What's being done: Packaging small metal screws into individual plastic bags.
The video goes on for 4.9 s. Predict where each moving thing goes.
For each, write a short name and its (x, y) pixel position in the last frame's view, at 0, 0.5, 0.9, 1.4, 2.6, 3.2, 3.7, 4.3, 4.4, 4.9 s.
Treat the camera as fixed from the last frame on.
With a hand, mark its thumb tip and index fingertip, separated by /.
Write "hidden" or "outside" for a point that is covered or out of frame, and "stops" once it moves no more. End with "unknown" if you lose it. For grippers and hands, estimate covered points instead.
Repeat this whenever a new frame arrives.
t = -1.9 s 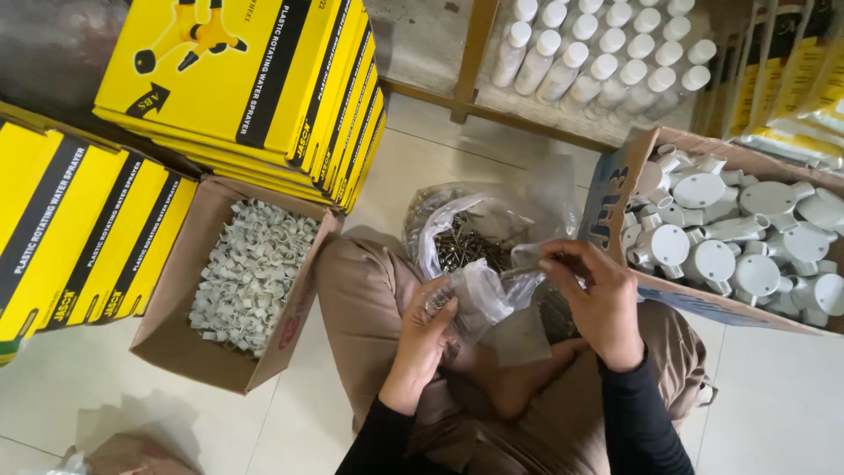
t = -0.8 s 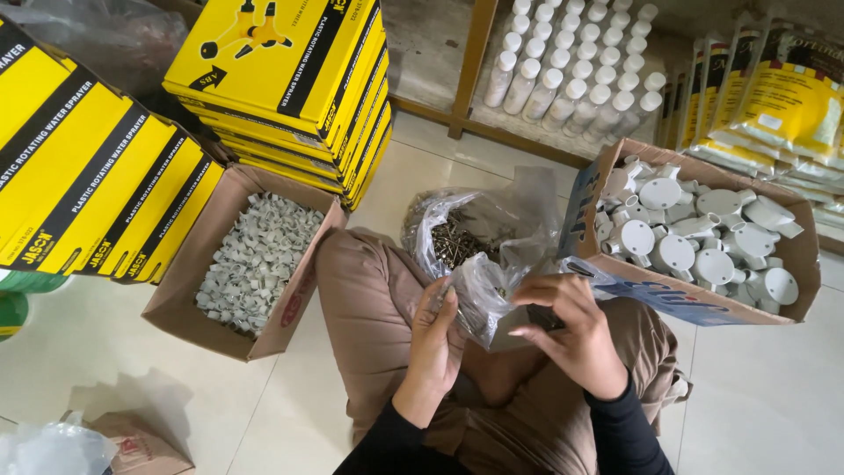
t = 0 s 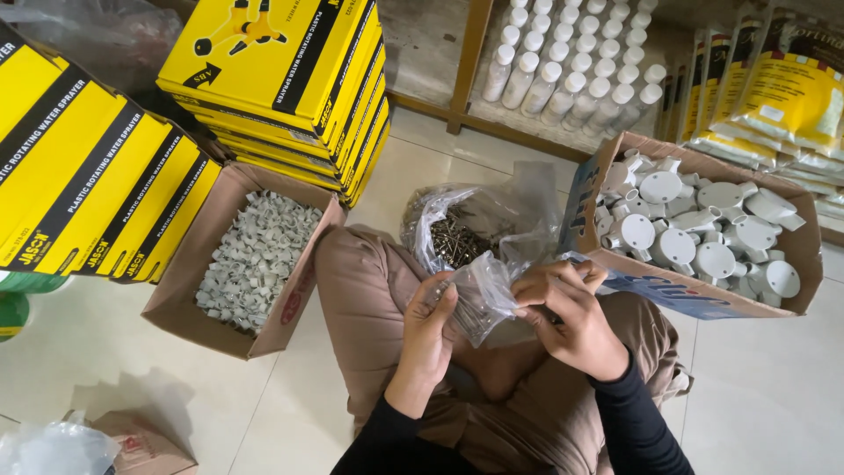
small clear plastic bag: (479, 298) (476, 297) (464, 292) (429, 309) (455, 295) (459, 294) (458, 287) (452, 287) (460, 285) (486, 305)
bunch of metal screws: hidden hidden hidden hidden (485, 217) (493, 216) (502, 217) (496, 228) (505, 236) (541, 287)
left hand: (450, 290)/(450, 276) (460, 295)/(454, 269) (446, 293)/(440, 267) (407, 298)/(410, 289) (435, 291)/(441, 270) (439, 289)/(445, 270) (438, 283)/(445, 265) (432, 278)/(435, 265) (442, 279)/(444, 260) (474, 293)/(477, 285)
right hand: (516, 309)/(513, 307) (506, 314)/(512, 306) (509, 295)/(512, 278) (505, 251)/(501, 234) (484, 224)/(482, 217) (487, 221)/(487, 215) (501, 217)/(497, 213) (511, 222)/(509, 211) (519, 237)/(520, 223) (548, 290)/(545, 275)

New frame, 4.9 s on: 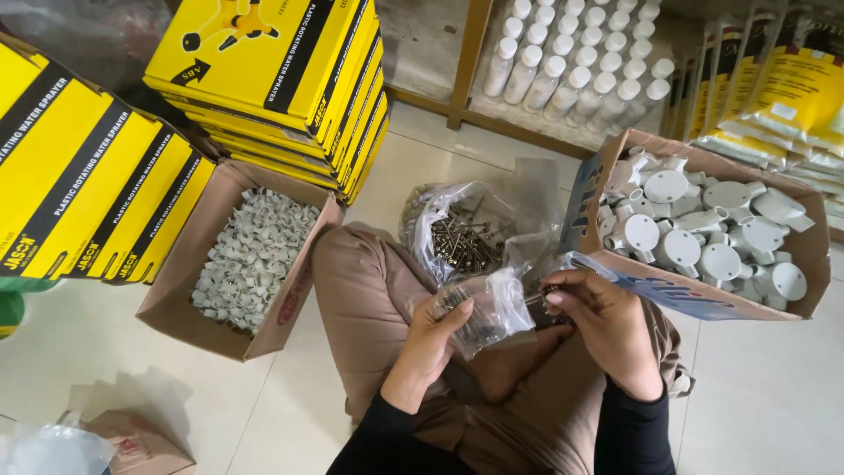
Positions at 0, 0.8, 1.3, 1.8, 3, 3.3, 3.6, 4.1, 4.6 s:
small clear plastic bag: (484, 311) (489, 323) (480, 318) (430, 313) (457, 283) (468, 303) (475, 310) (484, 315) (473, 315)
bunch of metal screws: hidden hidden hidden hidden (502, 249) (510, 288) (518, 314) (515, 300) hidden
left hand: (471, 300)/(475, 290) (476, 314)/(484, 304) (466, 312)/(477, 303) (423, 307)/(431, 299) (440, 281)/(433, 269) (448, 300)/(440, 285) (463, 316)/(449, 297) (466, 323)/(451, 303) (456, 315)/(450, 300)
right hand: (548, 298)/(545, 283) (518, 309)/(506, 307) (497, 302)/(475, 301) (507, 242)/(506, 228) (520, 253)/(524, 239) (525, 296)/(532, 276) (521, 319)/(518, 306) (521, 301)/(523, 297) (521, 332)/(502, 317)

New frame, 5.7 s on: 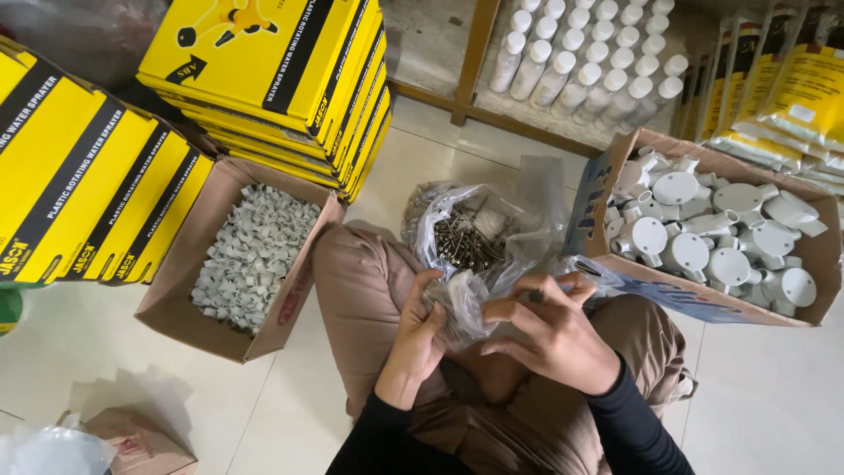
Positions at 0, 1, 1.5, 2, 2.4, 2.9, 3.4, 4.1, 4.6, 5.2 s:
small clear plastic bag: (460, 306) (438, 294) (457, 244) (430, 255) (438, 280) (437, 298) (444, 303) (492, 322) (488, 329) (494, 339)
bunch of metal screws: hidden hidden hidden hidden hidden (481, 233) (486, 223) (543, 289) (533, 307) (525, 327)
left hand: (440, 305)/(438, 279) (422, 287)/(418, 274) (445, 239)/(437, 207) (417, 252)/(408, 219) (421, 273)/(417, 235) (420, 288)/(418, 248) (425, 292)/(430, 270) (484, 318)/(476, 285) (481, 335)/(469, 294) (485, 339)/(476, 297)
right hand: (487, 338)/(487, 318) (479, 226)/(469, 215) (461, 198)/(460, 202) (462, 229)/(460, 215) (484, 240)/(479, 233) (478, 240)/(478, 232) (489, 230)/(480, 213) (555, 279)/(550, 260) (555, 286)/(545, 271) (537, 331)/(513, 305)

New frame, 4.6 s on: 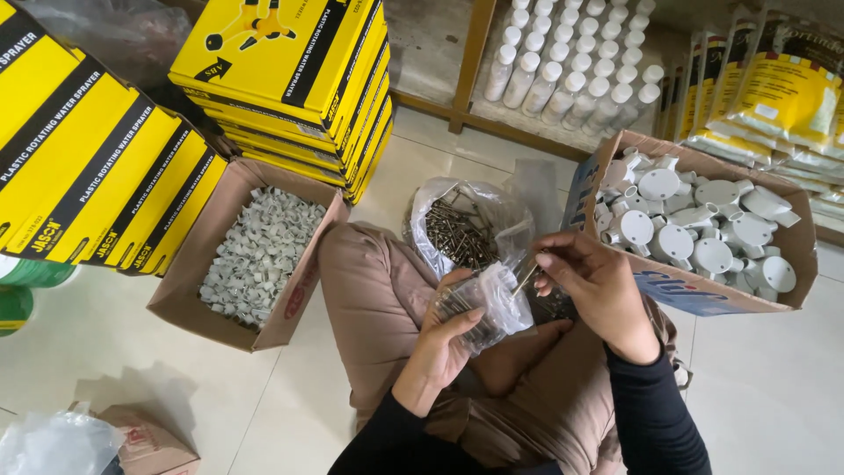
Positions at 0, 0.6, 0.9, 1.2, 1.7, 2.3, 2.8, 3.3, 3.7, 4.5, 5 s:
small clear plastic bag: (485, 307) (491, 317) (484, 315) (479, 316) (486, 309) (469, 304) (442, 291) (434, 275) (436, 268) (487, 284) (505, 291)
bunch of metal screws: hidden hidden hidden hidden hidden hidden hidden hidden hidden (507, 246) (503, 268)
left hand: (479, 312)/(467, 276) (483, 316)/(474, 278) (484, 316)/(466, 275) (477, 318)/(470, 272) (469, 304)/(476, 280) (468, 321)/(457, 310) (447, 296)/(448, 282) (436, 286)/(429, 286) (436, 284)/(439, 266) (477, 288)/(480, 259) (493, 291)/(496, 264)
right hand: (546, 258)/(537, 245) (530, 295)/(507, 273) (505, 304)/(494, 288) (506, 317)/(492, 298) (500, 291)/(501, 271) (466, 274)/(462, 276) (460, 238)/(451, 218) (455, 235)/(456, 237) (446, 237)/(442, 233) (539, 232)/(528, 229) (521, 279)/(508, 277)

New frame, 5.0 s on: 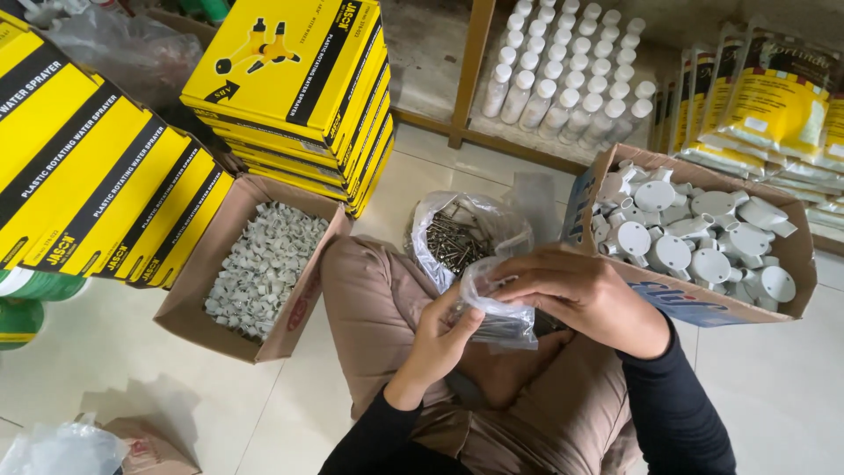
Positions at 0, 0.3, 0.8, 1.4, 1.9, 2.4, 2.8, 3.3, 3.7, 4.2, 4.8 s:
small clear plastic bag: (497, 307) (490, 303) (496, 306) (489, 304) (500, 315) (499, 310) (497, 311) (511, 317) (504, 311) (479, 295) (461, 298)
left hand: (487, 307)/(490, 280) (476, 309)/(479, 286) (468, 319)/(477, 295) (464, 307)/(466, 284) (468, 313)/(473, 281) (483, 335)/(471, 279) (492, 340)/(466, 262) (510, 347)/(507, 288) (504, 329)/(496, 277) (488, 321)/(489, 308) (448, 303)/(462, 277)
right hand: (511, 296)/(499, 294) (516, 302)/(510, 296) (530, 291)/(525, 282) (521, 292)/(509, 274) (521, 297)/(518, 298) (528, 302)/(526, 289) (531, 315)/(529, 304) (534, 313)/(536, 314) (528, 302)/(543, 318) (494, 310)/(476, 293) (471, 227)/(467, 219)

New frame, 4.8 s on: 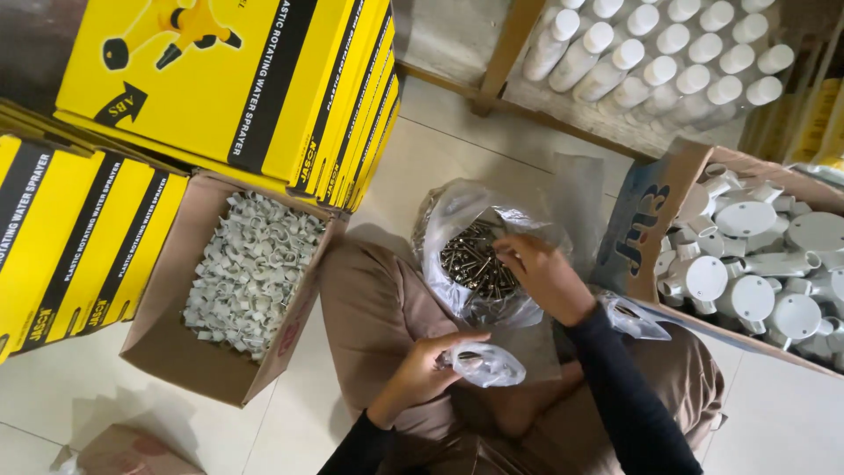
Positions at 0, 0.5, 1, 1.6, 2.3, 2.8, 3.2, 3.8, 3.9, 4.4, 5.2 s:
small clear plastic bag: (485, 364) (476, 348) (472, 353) (449, 346) (534, 446) outside outside (550, 447) (531, 442) (484, 383) (478, 360)
bunch of metal screws: hidden hidden hidden (484, 259) outside hidden hidden hidden hidden hidden hidden
left hand: (469, 367)/(488, 337) (473, 347)/(483, 326) (462, 357)/(475, 334) (453, 372)/(444, 340) (518, 474)/(526, 421) (501, 443)/(496, 471) (525, 469)/outside (530, 471)/(527, 446) (506, 468)/(516, 431) (476, 411)/(474, 389) (471, 382)/(473, 367)
right hand: (501, 259)/(497, 247) (468, 239)/(471, 239) (452, 254)/(452, 245) (486, 256)/(486, 242) outside outside outside (578, 451)/(553, 431) (580, 384)/(564, 368) (487, 259)/(477, 250) (484, 256)/(480, 245)

